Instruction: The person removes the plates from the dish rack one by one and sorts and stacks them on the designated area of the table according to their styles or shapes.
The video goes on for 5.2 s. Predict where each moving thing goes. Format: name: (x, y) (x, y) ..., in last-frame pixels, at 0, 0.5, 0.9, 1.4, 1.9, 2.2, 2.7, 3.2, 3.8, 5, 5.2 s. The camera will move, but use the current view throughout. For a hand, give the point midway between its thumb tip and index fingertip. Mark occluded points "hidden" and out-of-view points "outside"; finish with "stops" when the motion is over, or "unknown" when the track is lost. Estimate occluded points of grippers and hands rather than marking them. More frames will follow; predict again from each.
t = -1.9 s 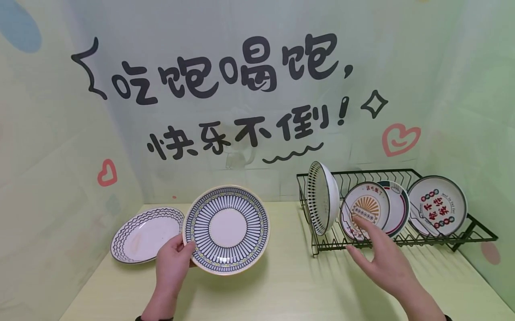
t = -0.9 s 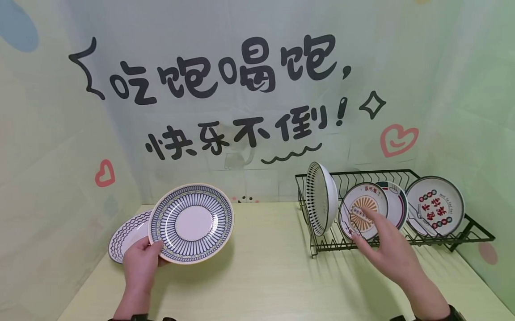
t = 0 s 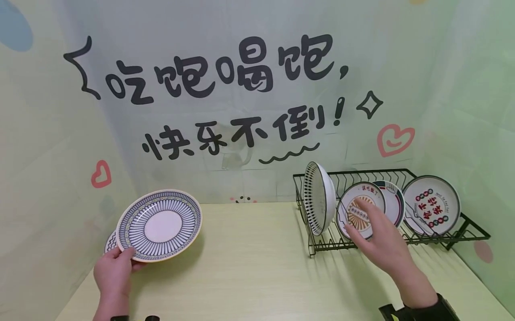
blue radial-striped plate with yellow rim: (160, 226) (150, 229) (143, 232) (139, 235) (140, 237) (140, 238) (139, 238) (139, 239) (139, 240) (143, 237) (143, 237)
left hand: (132, 243) (123, 247) (119, 249) (116, 250) (116, 252) (116, 250) (115, 249) (116, 250) (114, 256) (111, 251) (109, 250)
right hand: (343, 211) (341, 207) (342, 206) (342, 206) (338, 200) (337, 198) (336, 196) (333, 195) (329, 193) (321, 192) (320, 192)

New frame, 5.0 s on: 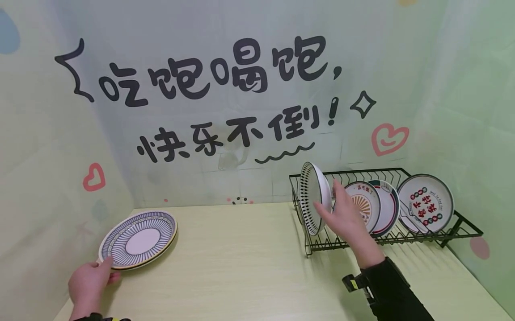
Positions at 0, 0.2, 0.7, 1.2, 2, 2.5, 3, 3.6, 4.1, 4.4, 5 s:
left hand: (107, 256) (105, 254) (117, 248) (131, 247) (175, 238) (192, 241) (205, 244) (214, 245) (223, 239) (228, 237) (238, 233)
right hand: (317, 190) (316, 190) (314, 191) (316, 191) (319, 196) (320, 199) (320, 203) (320, 207) (320, 206) (321, 202) (333, 198)

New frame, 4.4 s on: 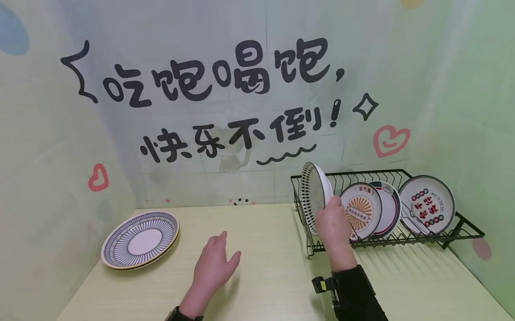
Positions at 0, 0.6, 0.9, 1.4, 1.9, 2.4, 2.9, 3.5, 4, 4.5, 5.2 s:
white plate with black diamond border: (316, 198) (322, 194) (324, 190) (328, 181) (320, 177) (307, 183) (300, 190) (293, 195) (289, 197) (284, 200) (283, 202)
left hand: (230, 239) (240, 235) (246, 234) (253, 227) (253, 217) (250, 211) (246, 209) (243, 208) (244, 204) (245, 204) (248, 211)
right hand: (323, 204) (335, 200) (339, 196) (345, 191) (339, 190) (327, 192) (322, 196) (316, 200) (312, 202) stops

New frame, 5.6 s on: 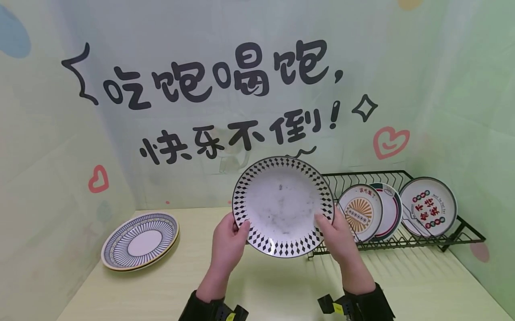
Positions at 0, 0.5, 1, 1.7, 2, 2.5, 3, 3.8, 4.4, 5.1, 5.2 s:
white plate with black diamond border: (282, 207) (284, 209) (280, 210) (266, 209) (259, 211) (249, 215) (241, 218) (229, 221) (213, 220) (191, 221) (187, 222)
left hand: (246, 217) (246, 219) (243, 220) (231, 220) (225, 221) (216, 225) (210, 228) (198, 231) (183, 233) (163, 238) (159, 239)
right hand: (310, 205) (313, 201) (313, 198) (312, 198) (313, 198) (316, 201) (318, 204) (325, 207) (335, 210) (342, 210) unknown

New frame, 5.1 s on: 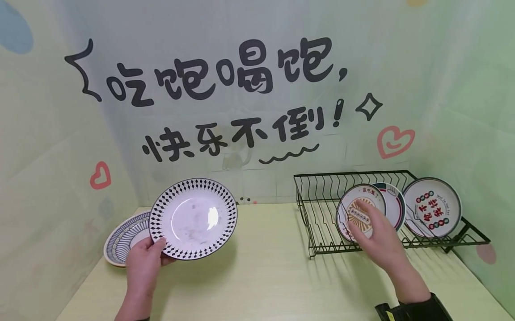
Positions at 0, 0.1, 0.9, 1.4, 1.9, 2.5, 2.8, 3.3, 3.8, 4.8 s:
white plate with black diamond border: (193, 218) (190, 219) (165, 221) (152, 223) (143, 227) (138, 232) (139, 235) (138, 239) (138, 240) (141, 235)
left hand: (165, 234) (162, 235) (138, 239) (126, 241) (119, 247) (115, 252) (115, 253) (114, 257) (115, 257) (119, 251)

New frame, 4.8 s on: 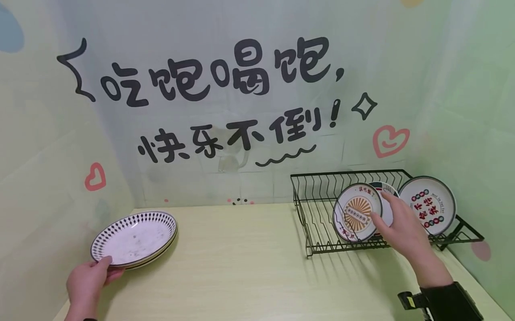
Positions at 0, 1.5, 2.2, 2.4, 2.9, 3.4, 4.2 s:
left hand: (112, 255) (115, 260) (100, 258) (101, 256) (121, 253) (136, 249) (166, 247)

